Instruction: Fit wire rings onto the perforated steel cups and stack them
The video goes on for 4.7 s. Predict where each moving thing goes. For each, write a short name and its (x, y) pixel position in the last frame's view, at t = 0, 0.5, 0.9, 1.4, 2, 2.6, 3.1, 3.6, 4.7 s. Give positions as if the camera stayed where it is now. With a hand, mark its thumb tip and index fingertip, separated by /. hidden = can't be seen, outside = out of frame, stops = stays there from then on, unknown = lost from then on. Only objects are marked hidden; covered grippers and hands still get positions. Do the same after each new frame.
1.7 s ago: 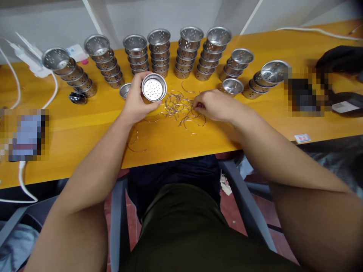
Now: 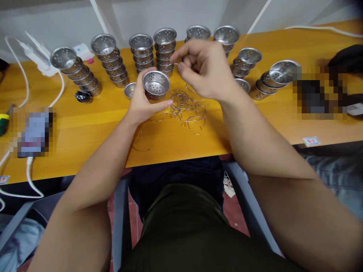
perforated steel cup: (156, 85) (159, 90) (160, 89) (163, 91) (160, 91) (160, 91) (157, 87) (259, 58) (243, 80)
thin wire ring: (172, 65) (168, 78) (167, 79) (166, 83) (166, 90) (166, 92) hidden hidden hidden
left hand: (171, 104)/(155, 69) (175, 103)/(159, 77) (177, 103)/(159, 77) (178, 112)/(165, 78) (172, 108)/(162, 80) (172, 102)/(161, 80) (173, 98)/(156, 75) (170, 104)/(161, 78) (139, 101)/(123, 78)
right hand: (169, 70)/(170, 69) (166, 79)/(160, 78) (161, 84)/(162, 82) (159, 83)/(163, 84) (166, 100)/(169, 93) (162, 102)/(167, 94) (167, 102)/(160, 96) (248, 72)/(249, 75) (252, 80)/(251, 74)

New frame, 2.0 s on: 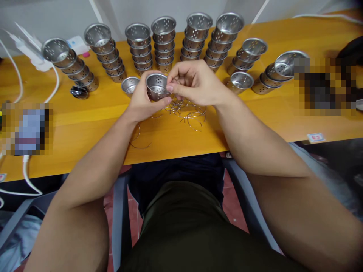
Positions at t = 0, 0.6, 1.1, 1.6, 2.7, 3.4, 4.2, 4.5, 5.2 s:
perforated steel cup: (158, 86) (158, 86) (154, 81) (263, 49) (245, 74) stops
perforated steel cup: (130, 86) (130, 86) (130, 86) (130, 86) (129, 86) (154, 84) (157, 85) (156, 87) (157, 88)
thin wire ring: hidden hidden hidden hidden hidden (182, 94) (177, 88) (177, 65) (166, 74)
left hand: (171, 104)/(160, 74) (170, 98)/(159, 75) (171, 94)/(153, 69) (168, 100)/(158, 72) (136, 97)/(119, 73) (164, 102)/(151, 72) (168, 103)/(153, 72) (170, 101)/(155, 74) (173, 103)/(159, 73)
right hand: (163, 95)/(167, 88) (159, 97)/(164, 89) (165, 97)/(158, 91) (250, 64)/(252, 68) (255, 73)/(254, 67) (187, 98)/(185, 101) (182, 90)/(178, 88) (178, 66)/(178, 68) (170, 76)/(165, 75)

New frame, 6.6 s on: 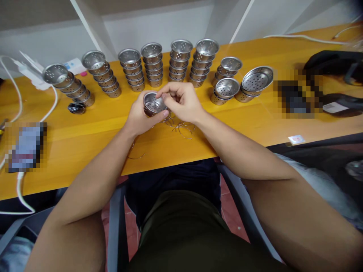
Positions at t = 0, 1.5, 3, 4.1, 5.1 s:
perforated steel cup: (154, 104) (151, 101) (233, 81) stops
stack of perforated steel cups: (199, 72) (199, 72) (199, 72) (201, 71) (151, 101)
perforated steel cup: (204, 57) (204, 57) (204, 57) (206, 55) (158, 91)
perforated steel cup: (207, 48) (207, 48) (207, 48) (210, 44) (164, 84)
left hand: (167, 116)/(158, 95) (165, 113)/(151, 90) (159, 112)/(151, 89) (157, 109)/(151, 89) (164, 116)/(155, 89)
right hand: (157, 97)/(156, 100) (158, 104)/(159, 102) (226, 76)/(227, 53) (204, 67)/(209, 36) (154, 106)/(150, 79)

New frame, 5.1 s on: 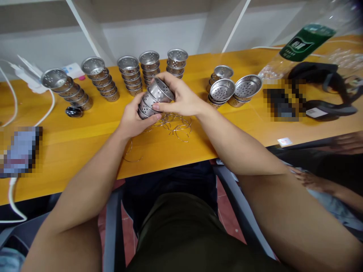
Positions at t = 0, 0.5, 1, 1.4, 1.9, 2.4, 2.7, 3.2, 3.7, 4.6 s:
stack of perforated steel cups: (149, 106) (128, 98) (126, 96) (125, 95) stops
perforated steel cup: (155, 97) (188, 68) (184, 71) (175, 75) (148, 105) (148, 104) (148, 103) (146, 101) (147, 101) (148, 105)
perforated steel cup: (162, 91) (196, 65) (192, 68) (184, 73) (157, 101) (185, 88) (183, 90) (186, 89) stops
thin wire ring: hidden hidden hidden hidden hidden hidden hidden hidden (172, 103) (155, 94)
left hand: (162, 120)/(152, 95) (139, 100)/(123, 84) (137, 99)/(118, 84) (138, 99)/(111, 72) (158, 120)/(150, 95) (158, 117)/(143, 93) (158, 116)/(144, 92) (155, 116)/(138, 86) (156, 117)/(142, 89) (161, 120)/(146, 94)
right hand: (152, 111)/(148, 85) (180, 81)/(197, 60) (171, 81)/(184, 56) (162, 91)/(174, 62) (143, 118)/(148, 95) (181, 99)/(183, 82) (176, 100)/(180, 85) (178, 100)/(173, 103) (177, 102)/(174, 104) (157, 96)/(154, 96)

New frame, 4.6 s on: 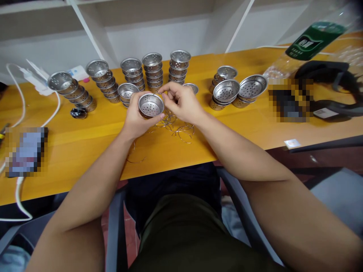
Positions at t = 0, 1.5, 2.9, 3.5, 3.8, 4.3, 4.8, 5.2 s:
perforated steel cup: (151, 106) (153, 108) (150, 109) (147, 105) (148, 103) (200, 109) (249, 114) (250, 112)
thin wire ring: (158, 95) (157, 100) (155, 109) hidden hidden hidden hidden hidden
right hand: (160, 97)/(156, 97) (157, 102)/(155, 99) (154, 118)/(158, 113) (161, 112)/(150, 108) (154, 121)/(147, 108) unknown

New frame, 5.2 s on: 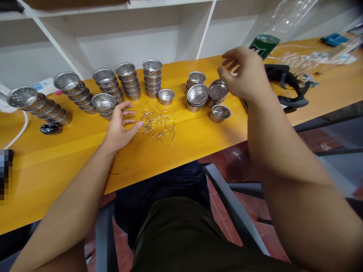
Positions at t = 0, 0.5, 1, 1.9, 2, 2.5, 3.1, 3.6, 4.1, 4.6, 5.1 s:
perforated steel cup: (166, 97) (166, 97) (166, 97) (135, 114) (134, 118) (130, 114) (131, 114) stops
left hand: (142, 126)/(130, 105) (141, 126)/(131, 106) (142, 127)/(133, 107) (147, 138)/(138, 105) (146, 135)/(137, 107) (143, 126)/(127, 103) (143, 127)/(128, 102) (147, 131)/(131, 105) stops
right hand: (220, 72)/(219, 59) (198, 80)/(195, 80) (173, 90)/(169, 82) (140, 125)/(138, 125) (143, 126)/(137, 128) (161, 111)/(160, 110) (164, 112)/(161, 105) (166, 118)/(164, 112) (169, 114)/(165, 109) (169, 118)/(166, 119) (165, 108)/(162, 107)

